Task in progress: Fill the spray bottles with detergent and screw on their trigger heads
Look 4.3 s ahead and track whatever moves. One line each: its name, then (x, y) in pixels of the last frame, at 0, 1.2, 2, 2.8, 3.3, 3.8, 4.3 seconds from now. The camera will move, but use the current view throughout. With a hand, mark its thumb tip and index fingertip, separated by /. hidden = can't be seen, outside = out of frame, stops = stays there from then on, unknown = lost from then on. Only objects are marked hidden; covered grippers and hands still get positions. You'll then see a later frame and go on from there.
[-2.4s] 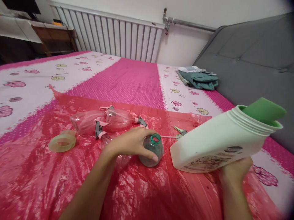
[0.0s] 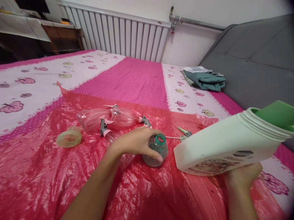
white detergent jug with green spout: hidden (234, 143) (234, 143) (234, 143) (235, 143) (234, 148) (230, 152)
left hand: (163, 164)/(163, 141) (163, 164)/(163, 141) (163, 163)/(163, 140) (163, 164)/(163, 141) (164, 164)/(163, 141) (162, 166)/(165, 140) (159, 169)/(167, 144)

